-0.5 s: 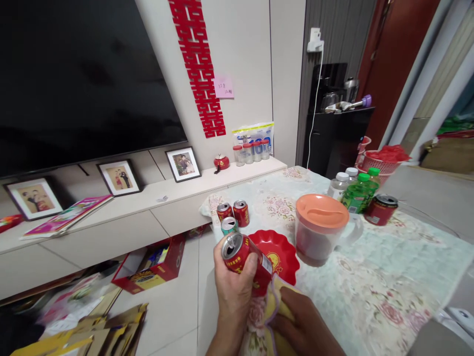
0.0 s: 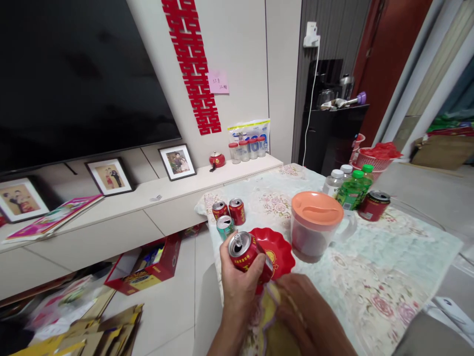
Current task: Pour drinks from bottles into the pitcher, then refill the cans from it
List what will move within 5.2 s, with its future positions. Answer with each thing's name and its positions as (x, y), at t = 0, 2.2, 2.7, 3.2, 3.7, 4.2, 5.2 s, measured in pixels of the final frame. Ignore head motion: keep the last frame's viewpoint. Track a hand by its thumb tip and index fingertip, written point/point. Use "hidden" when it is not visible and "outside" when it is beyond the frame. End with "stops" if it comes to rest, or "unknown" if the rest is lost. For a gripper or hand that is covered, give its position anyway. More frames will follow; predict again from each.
red drink can: (250, 257) (367, 210) stops
red drink can: (237, 212) (237, 212) (237, 212) (237, 212) (237, 212) (239, 209) (262, 242)
yellow cloth: (274, 321) (291, 303) stops
right hand: (279, 313)/(276, 295) (359, 223)/(367, 219) (359, 224)/(367, 221) (368, 236)/(381, 229) (366, 238)/(378, 228) (365, 236)/(374, 228) unknown

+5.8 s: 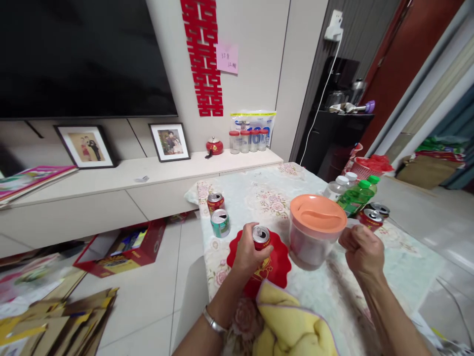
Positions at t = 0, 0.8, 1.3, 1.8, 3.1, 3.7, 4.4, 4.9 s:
clear pitcher with orange lid: (315, 231) (310, 241) (303, 241) (299, 239) (294, 240) stops
right hand: (350, 224)/(357, 243) (333, 218)/(346, 232) (316, 215)/(331, 226) (310, 216)/(331, 225) (299, 214)/(322, 223) (295, 214)/(323, 223) (295, 212)/(320, 220) (293, 213)/(319, 220)

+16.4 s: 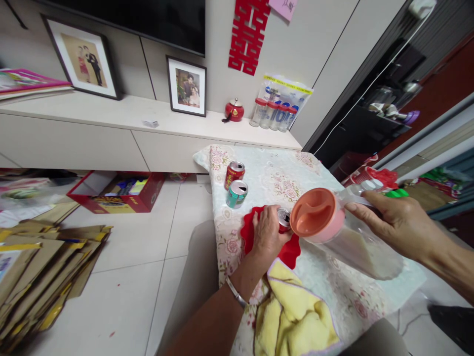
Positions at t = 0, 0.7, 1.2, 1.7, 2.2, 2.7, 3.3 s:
clear pitcher with orange lid: (343, 232) hidden hidden (344, 232) (343, 232) (345, 228) (352, 229)

